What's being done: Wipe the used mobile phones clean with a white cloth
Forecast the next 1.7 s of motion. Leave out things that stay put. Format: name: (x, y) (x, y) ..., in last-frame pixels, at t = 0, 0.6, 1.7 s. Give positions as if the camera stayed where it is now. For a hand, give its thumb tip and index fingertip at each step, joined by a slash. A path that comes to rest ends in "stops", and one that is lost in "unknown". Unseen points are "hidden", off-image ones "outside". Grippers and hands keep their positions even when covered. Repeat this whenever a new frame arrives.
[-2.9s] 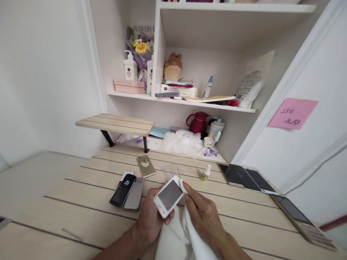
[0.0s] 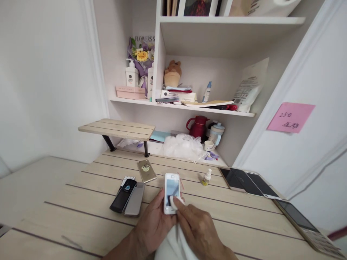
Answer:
small white smartphone: (172, 193) (181, 207) (181, 206)
white cloth: (173, 243) (187, 242) (187, 236)
left hand: (168, 189)/(178, 190) (177, 201)/(186, 200) (182, 204)/(189, 195)
right hand: (181, 217)/(173, 200) (189, 207)/(183, 189) (191, 205)/(189, 184)

